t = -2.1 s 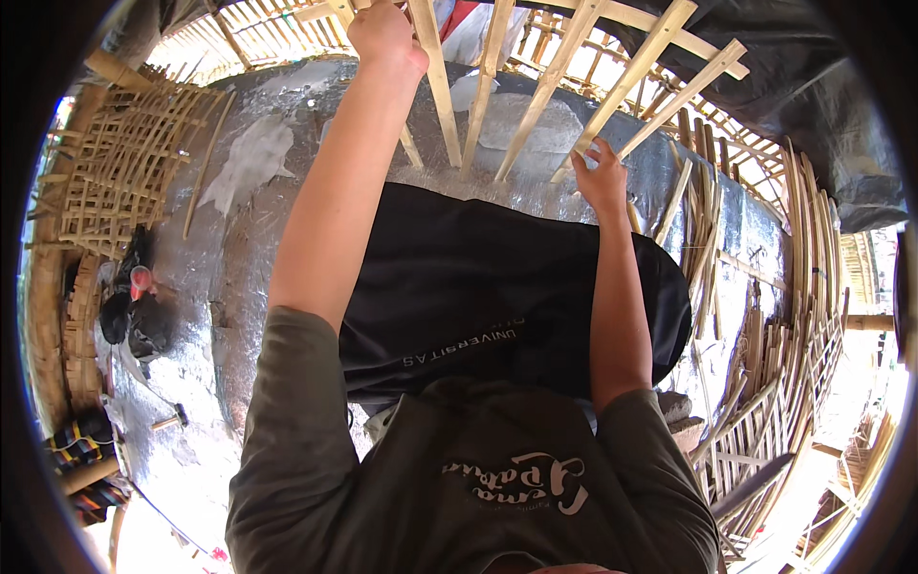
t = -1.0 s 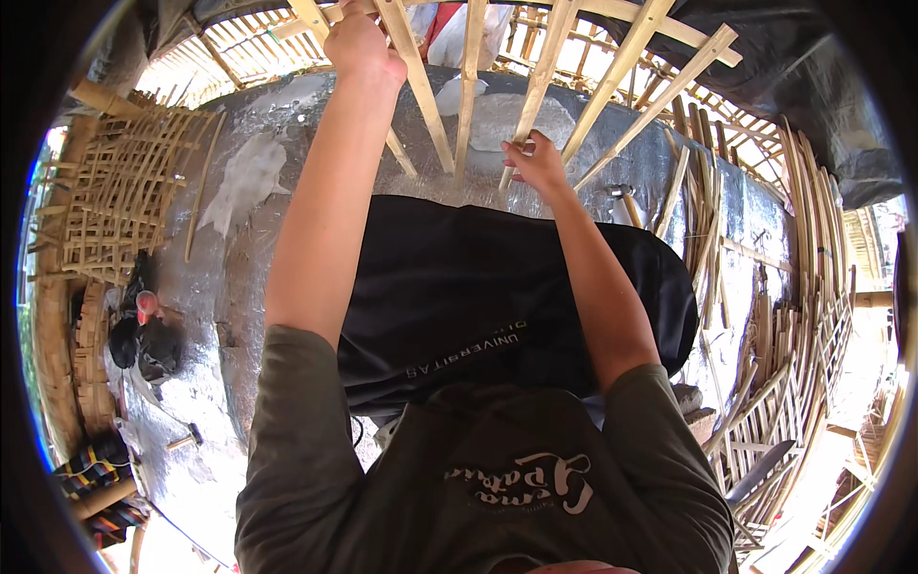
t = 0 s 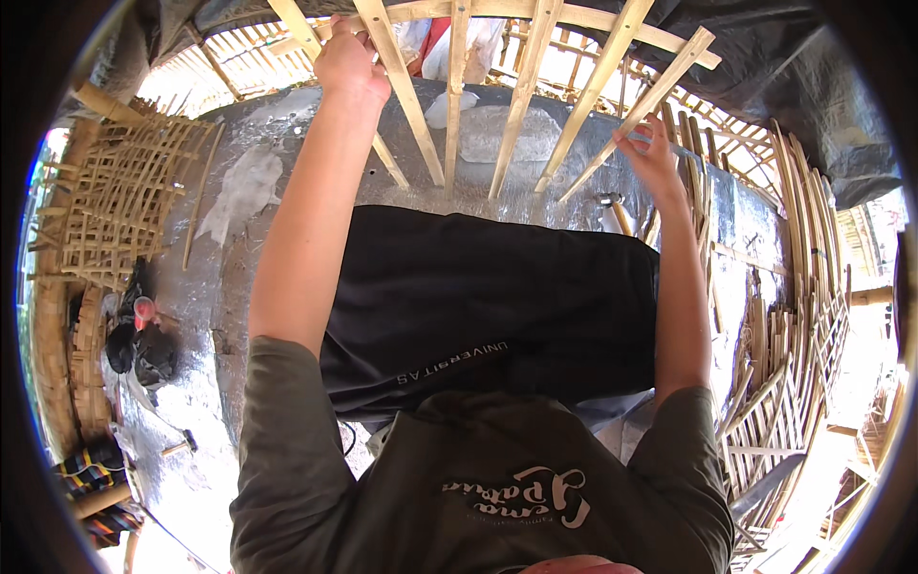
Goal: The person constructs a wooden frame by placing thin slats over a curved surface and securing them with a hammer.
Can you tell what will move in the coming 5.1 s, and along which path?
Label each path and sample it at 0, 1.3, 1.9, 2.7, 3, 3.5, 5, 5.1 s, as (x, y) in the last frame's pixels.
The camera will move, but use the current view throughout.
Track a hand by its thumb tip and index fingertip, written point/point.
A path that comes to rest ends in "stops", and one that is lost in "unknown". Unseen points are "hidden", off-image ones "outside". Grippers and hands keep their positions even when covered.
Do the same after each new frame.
bamboo slat frame: (491, 92) (500, 89) (490, 72) (508, 75) (503, 89) (503, 96) (493, 96) (490, 96)
left hand: (340, 22)/(334, 19) (348, 20)/(345, 16) (346, 15)/(345, 15) (355, 21)/(368, 20) (352, 25)/(367, 32) (350, 28)/(367, 35) (331, 36)/(345, 38) (328, 45)/(345, 48)
right hand: (613, 135)/(645, 116) (624, 150)/(638, 140) (614, 153)/(631, 143) (450, 140)/(486, 108) (430, 148)/(448, 138) (436, 144)/(446, 140) (693, 40)/(688, 48) (683, 40)/(685, 53)

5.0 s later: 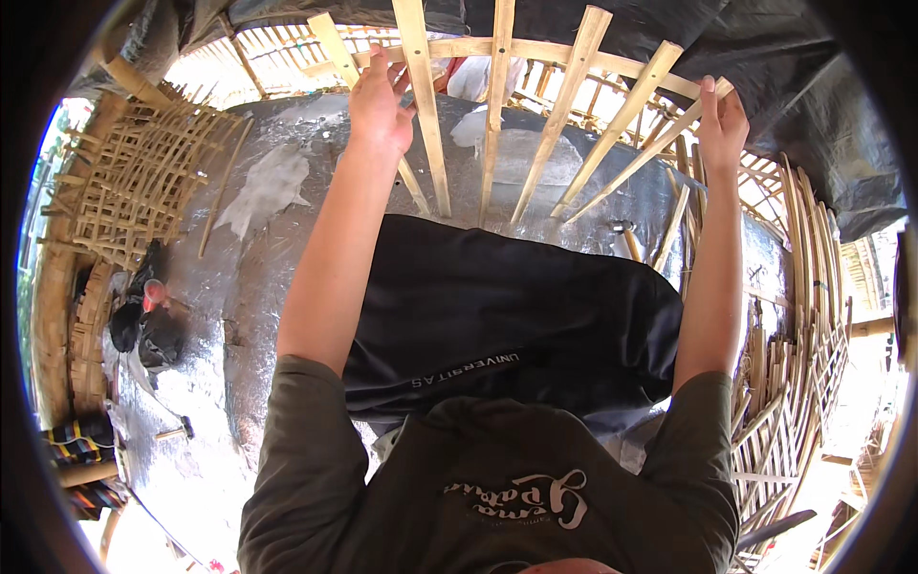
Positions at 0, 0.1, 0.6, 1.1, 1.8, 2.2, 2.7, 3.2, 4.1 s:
bamboo slat frame: (524, 122) (522, 122) (516, 122) (515, 129) (528, 119) (535, 105) (523, 74) (507, 116) (461, 159)
left hand: (378, 48)/(388, 51) (376, 56)/(388, 61) (414, 86)/(407, 41) (482, 92)/(498, 24) (534, 62)/(504, 43) (540, 42)/(515, 26) outside (405, 55)/(399, 73) (353, 142)/(356, 153)
right hand: (708, 79)/(703, 86) (699, 78)/(700, 91) (704, 75)/(707, 65) (699, 76)/(706, 69) (706, 97)/(753, 98) (713, 191)/(732, 206) (704, 191)/(712, 199) (690, 185)/(695, 191) (627, 182)/(646, 183)

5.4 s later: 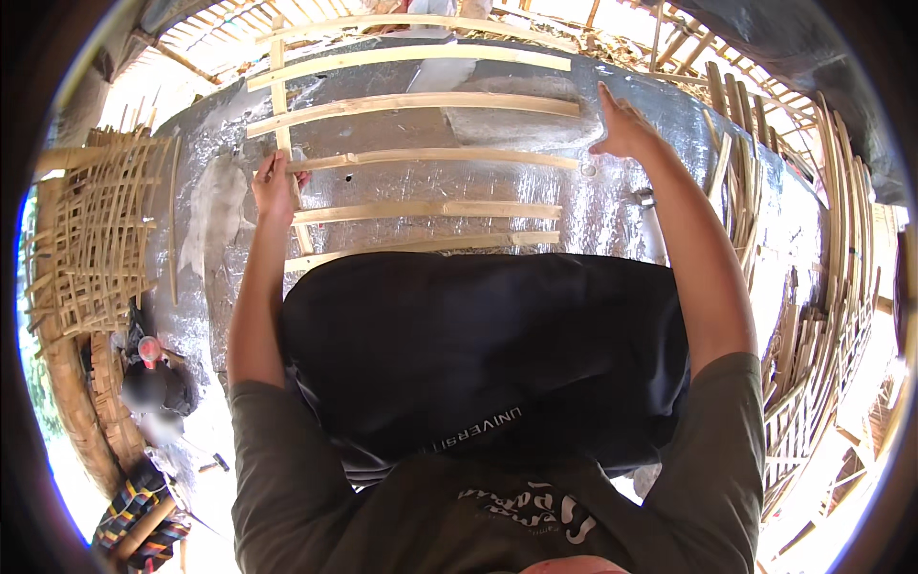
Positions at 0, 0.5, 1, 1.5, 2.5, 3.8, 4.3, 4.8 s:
bamboo slat frame: (423, 129) (421, 135) (420, 134) (421, 127) (359, 102) (323, 91) outside (541, 57)
left hand: (281, 153)/(288, 153) (279, 157)/(286, 155) (277, 158)/(282, 156) (265, 162)/(274, 163) (199, 169)/(207, 166) (161, 181)/(169, 176) (235, 81)/(249, 76) (400, 140)/(429, 134)
right hand: (592, 149)/(603, 84) (569, 147)/(573, 74) (566, 147)/(571, 78) (597, 164)/(611, 90) (628, 188)/(649, 145) (635, 183)/(653, 149) (625, 164)/(613, 113) (623, 123)/(610, 88)

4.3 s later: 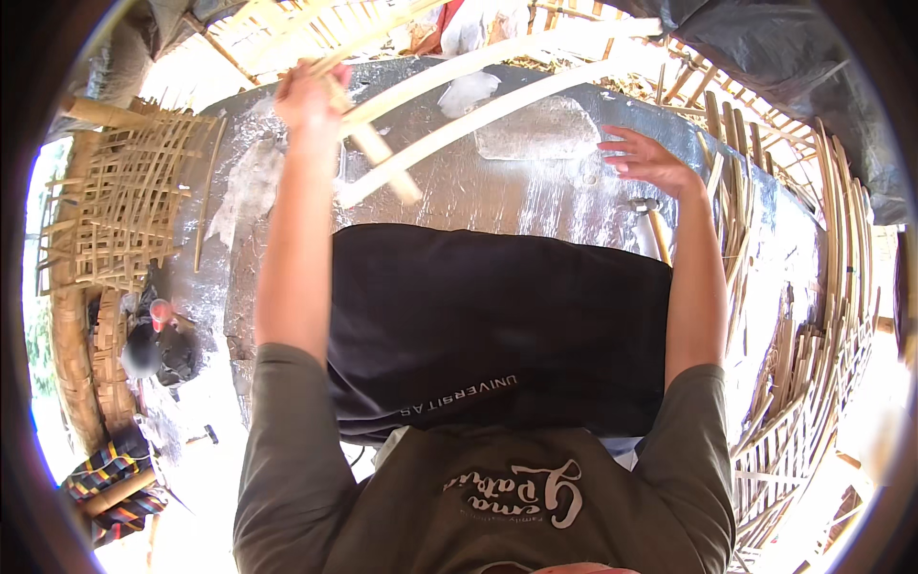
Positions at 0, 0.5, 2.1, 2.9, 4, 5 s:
bamboo slat frame: (452, 22) (549, 75) (497, 138) (491, 131) (504, 136) (470, 144)
left hand: (306, 64)/(317, 63) (433, 133)/(457, 133) (505, 207)/(459, 219) (552, 253)/(510, 221) (483, 234)/(479, 212) (481, 221)/(476, 211)
right hand: (617, 164)/(611, 126) (615, 129)/(605, 102) (587, 157)/(588, 151) (585, 235)/(588, 239) (587, 251)/(597, 249) (574, 254)/(591, 235)

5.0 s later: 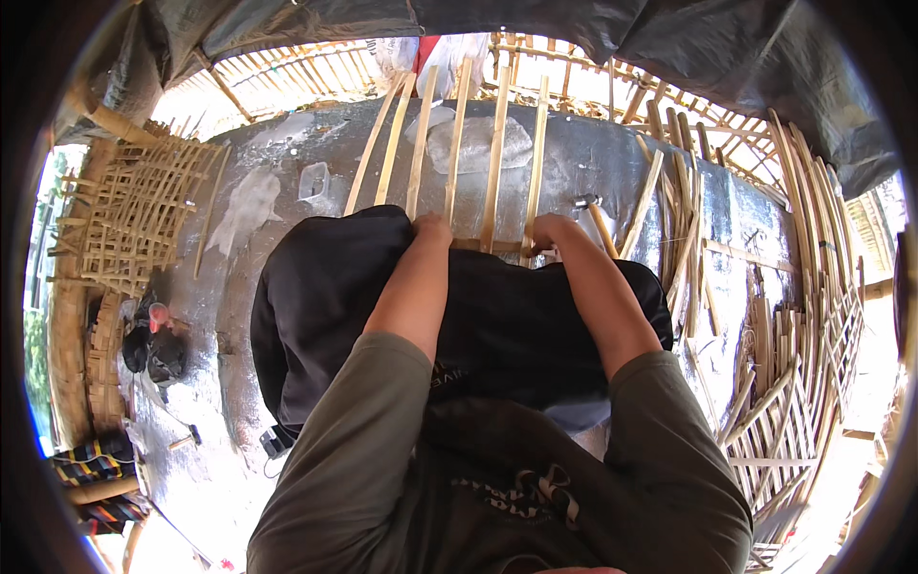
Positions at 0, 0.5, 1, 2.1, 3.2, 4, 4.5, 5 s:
bamboo slat frame: (442, 161) (463, 158) (451, 157) (462, 165) (474, 165) (468, 178) stops
single flat bamboo slat: (644, 202) (644, 202) (644, 202) (644, 202) (644, 202) (644, 202) (644, 202) (664, 198)
left hand: (451, 226)/(448, 219) (504, 269)/(497, 258) (527, 276)/(520, 270) (487, 248)/(484, 241) (432, 157)/(420, 146) (395, 159)/(390, 166) stops
right hand: (538, 253)/(555, 238) (542, 250)/(557, 232) (545, 251)/(555, 237) (553, 269)/(560, 260) (557, 231)/(570, 228) (578, 170)/(601, 175) (657, 247)/(669, 250) (645, 247)/(662, 252)

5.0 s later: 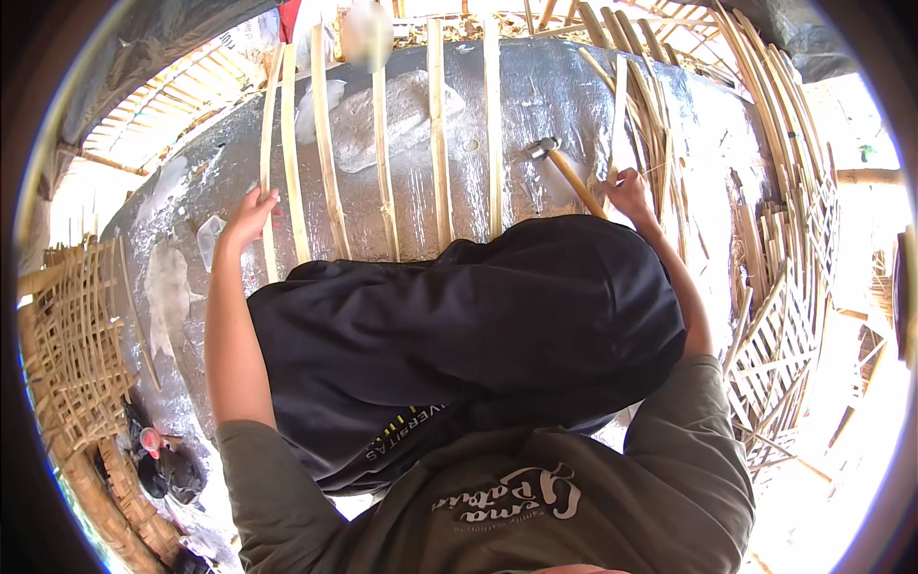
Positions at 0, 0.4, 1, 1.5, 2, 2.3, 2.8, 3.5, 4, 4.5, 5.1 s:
single flat bamboo slat: (618, 122) (608, 42) (382, 43) (380, 35) (385, 29) (389, 29) (390, 28) (391, 29) (392, 29) (383, 30) (377, 30)
left hand: (278, 189)/(276, 196) (281, 192)/(275, 194) (285, 193)/(277, 193) (286, 191)/(280, 196) (284, 192)/(281, 197) (277, 192)/(275, 206) (271, 191)/(271, 204) (269, 191)/(270, 202) (267, 192)/(266, 205) (264, 193)/(263, 204) (260, 181)/(253, 188)
right hand: (604, 177)/(622, 176) (637, 108)/(645, 99) (415, 49)/(409, 31) (425, 42)/(416, 23) (429, 40)/(418, 21) (428, 39)/(418, 20) (429, 38)/(419, 19) (428, 37)/(418, 18) (425, 36)/(415, 20) (418, 35)/(405, 21) (419, 33)/(407, 19)

